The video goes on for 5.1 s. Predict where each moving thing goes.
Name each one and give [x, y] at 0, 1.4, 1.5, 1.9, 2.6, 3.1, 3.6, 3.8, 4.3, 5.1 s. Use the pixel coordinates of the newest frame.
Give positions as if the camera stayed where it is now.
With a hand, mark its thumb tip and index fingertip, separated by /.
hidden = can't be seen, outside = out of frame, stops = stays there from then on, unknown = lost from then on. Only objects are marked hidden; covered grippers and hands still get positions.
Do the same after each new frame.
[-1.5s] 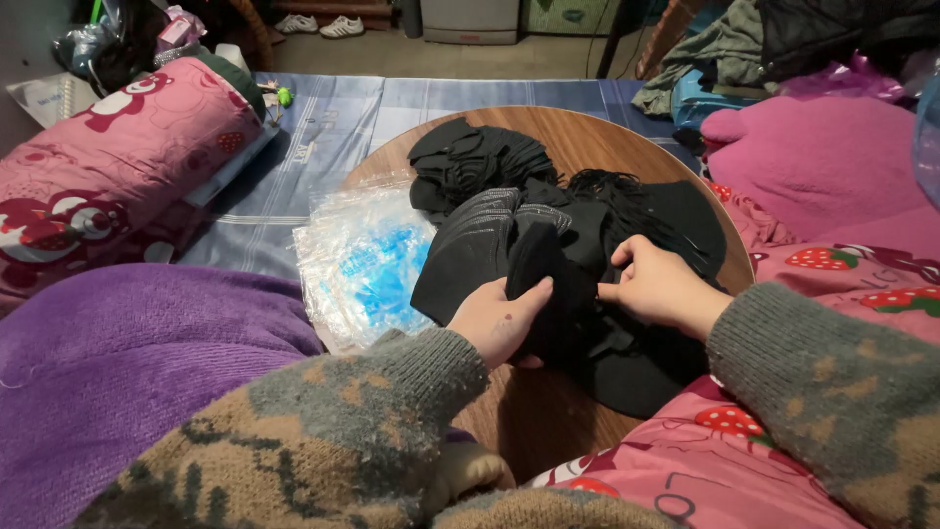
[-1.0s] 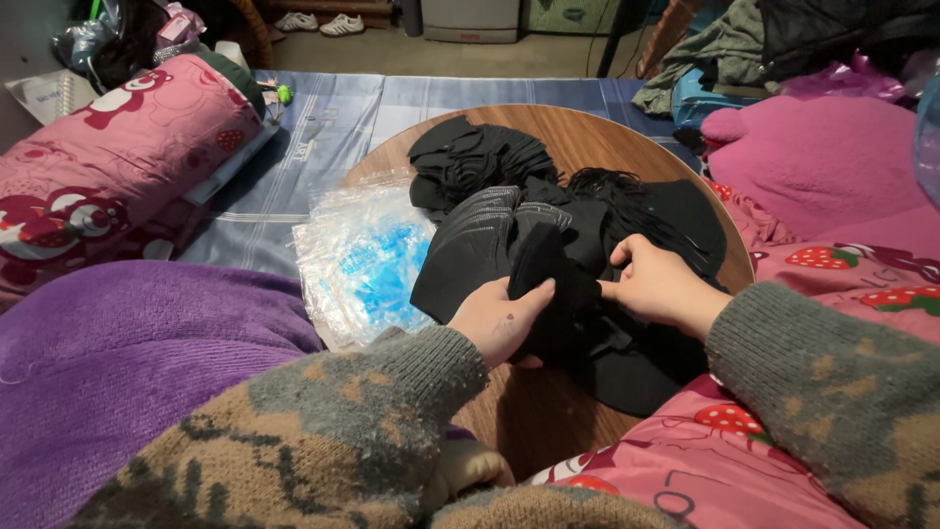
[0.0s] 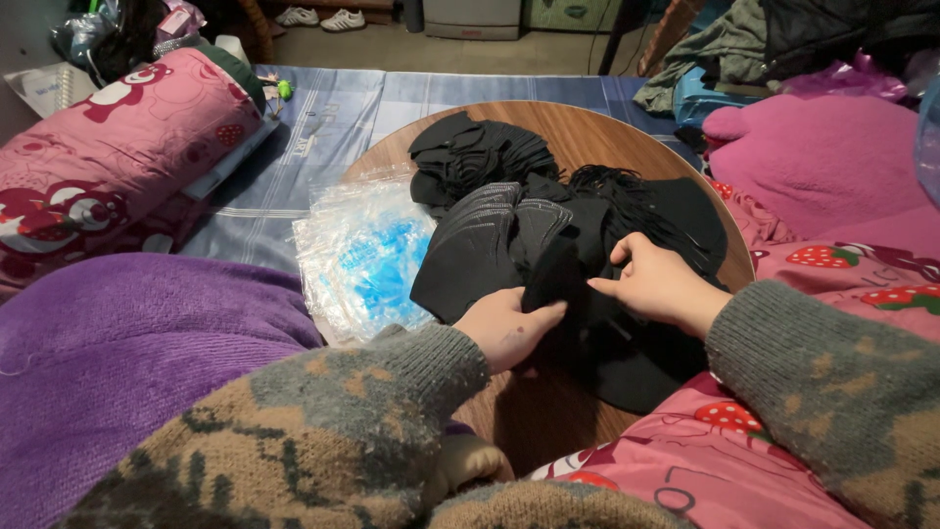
left hand: [569, 307]/[546, 325] [574, 309]/[553, 323] [574, 308]/[552, 324] [574, 315]/[546, 330] [575, 321]/[546, 332] [567, 316]/[543, 319] [566, 326]/[535, 329] [568, 329]/[537, 335] [566, 327]/[538, 333] [571, 306]/[554, 318]

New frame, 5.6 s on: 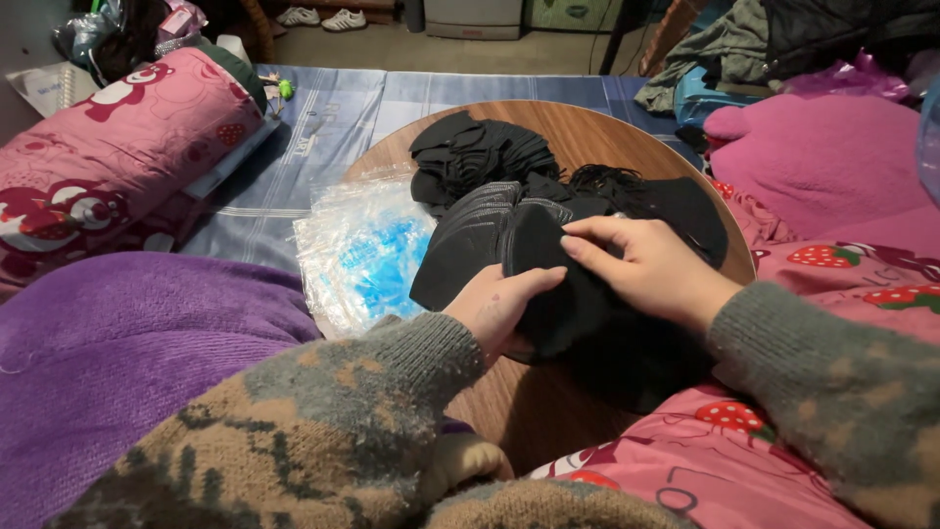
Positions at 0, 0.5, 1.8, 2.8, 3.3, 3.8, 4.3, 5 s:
stack of black face masks: [558, 282] [558, 266] [581, 256] [573, 246] [586, 275] [579, 270] [551, 273] [552, 298]
clear plastic bag with blue print: [376, 260] [376, 260] [382, 262] [359, 166] [494, 214] [489, 213] [536, 205] [559, 214]
left hand: [582, 270]/[559, 283] [580, 283]/[560, 290] [372, 273]/[344, 283] [343, 123]/[346, 139] [452, 181]/[454, 170] [357, 133]/[411, 140] [520, 221]/[528, 208] [531, 227]/[544, 213]
right hand: [570, 244]/[555, 231] [554, 250]/[544, 225] [575, 214]/[584, 206] [579, 188]/[571, 192] [580, 221]/[562, 225] [576, 217]/[567, 222] [549, 252]/[534, 194] [542, 276]/[520, 240]

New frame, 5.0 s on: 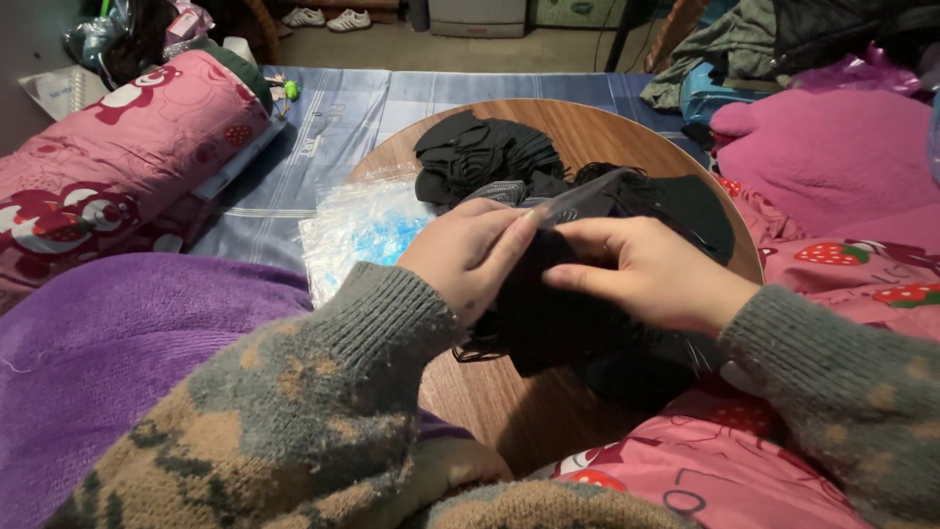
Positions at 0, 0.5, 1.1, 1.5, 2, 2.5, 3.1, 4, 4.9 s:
stack of black face masks: [555, 297] [552, 300] [577, 298] [577, 289] [577, 275] [566, 267] [542, 241] [560, 270] [561, 209]
clear plastic bag with blue print: [561, 213] [560, 205] [530, 209] [518, 204] [537, 208] [544, 228] [552, 240] [578, 263] [563, 200]
left hand: [533, 226]/[547, 212] [526, 225]/[542, 214] [522, 216]/[542, 196] [540, 240]/[560, 207] [541, 239]/[556, 202] [549, 242]/[560, 211] [642, 313]/[664, 287] [511, 230]/[507, 243] [544, 210]/[541, 215]
right hand: [545, 275]/[523, 239] [547, 291]/[532, 221] [561, 241]/[537, 247] [573, 215]/[559, 225] [576, 217]/[558, 226] [571, 221]/[553, 233] [559, 250]/[552, 246] [568, 243]/[569, 244] [574, 261]/[556, 204]

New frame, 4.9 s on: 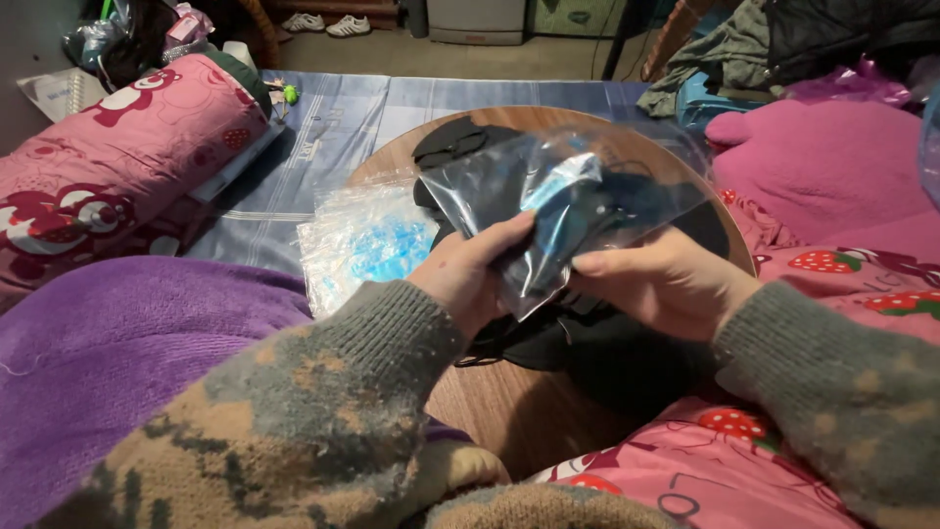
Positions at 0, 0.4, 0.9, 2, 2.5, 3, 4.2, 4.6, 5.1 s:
stack of black face masks: [558, 217] [564, 212] [586, 266] hidden hidden hidden hidden hidden hidden
clear plastic bag with blue print: [561, 209] [568, 202] [575, 255] hidden hidden hidden hidden hidden hidden
left hand: [542, 218]/[538, 223] [561, 219]/[553, 218] [574, 252]/[585, 265] [496, 204]/[526, 221] [547, 262]/[558, 283] [546, 269]/[555, 290] [548, 291]/[547, 310] [549, 304]/[549, 328] [558, 312]/[542, 320]
right hand: [571, 269]/[554, 212] [627, 168]/[601, 168] [601, 198]/[587, 190] unknown

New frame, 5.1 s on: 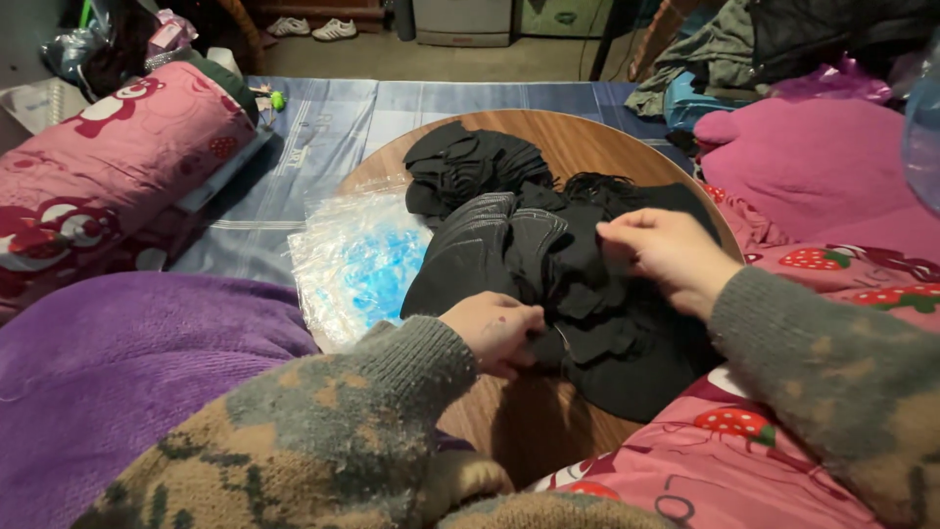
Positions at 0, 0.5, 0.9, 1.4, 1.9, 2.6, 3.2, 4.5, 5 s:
stack of black face masks: [582, 260] [576, 257] [561, 256] [515, 269] [473, 286] [473, 281] [493, 273] [571, 287] [570, 282]
left hand: [550, 316]/[535, 324] [531, 305]/[531, 323] [495, 215]/[549, 264] [506, 233]/[502, 255] [433, 270]/[431, 276] [450, 247]/[442, 284] [482, 228]/[482, 257] [516, 224]/[564, 253] [572, 271]/[569, 289]
right hand: [597, 232]/[603, 237] [585, 233]/[597, 236] [607, 224]/[598, 218] [556, 225]/[563, 224] [523, 248]/[539, 249] [628, 226]/[645, 220] [610, 270]/[641, 237] [564, 229]/[561, 199] [557, 226]/[557, 203]

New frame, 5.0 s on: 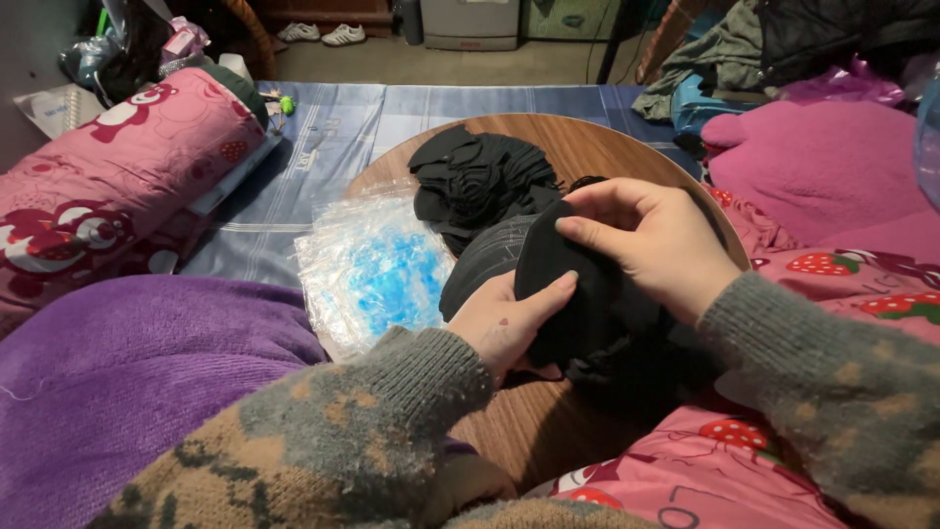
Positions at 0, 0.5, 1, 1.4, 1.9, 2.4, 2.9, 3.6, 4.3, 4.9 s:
stack of black face masks: [570, 287] [569, 287] [569, 288] [569, 290] [566, 291] [557, 296] [558, 293] [530, 276] [537, 280] [539, 282]
left hand: [575, 275]/[573, 292] [567, 269]/[563, 285] [568, 272]/[565, 289] [574, 273]/[573, 296] [588, 279]/[581, 315] [572, 287]/[557, 314] [571, 278]/[566, 310] [510, 248]/[523, 261] [529, 252]/[536, 273] [524, 255]/[528, 273]
right hand: [561, 230]/[561, 207] [568, 229]/[564, 209] [567, 232]/[564, 211] [562, 233]/[560, 209] [557, 240]/[550, 211] [553, 256]/[542, 226] [561, 267]/[549, 222] [634, 296]/[656, 270] [624, 311]/[666, 265] [632, 294]/[674, 251]

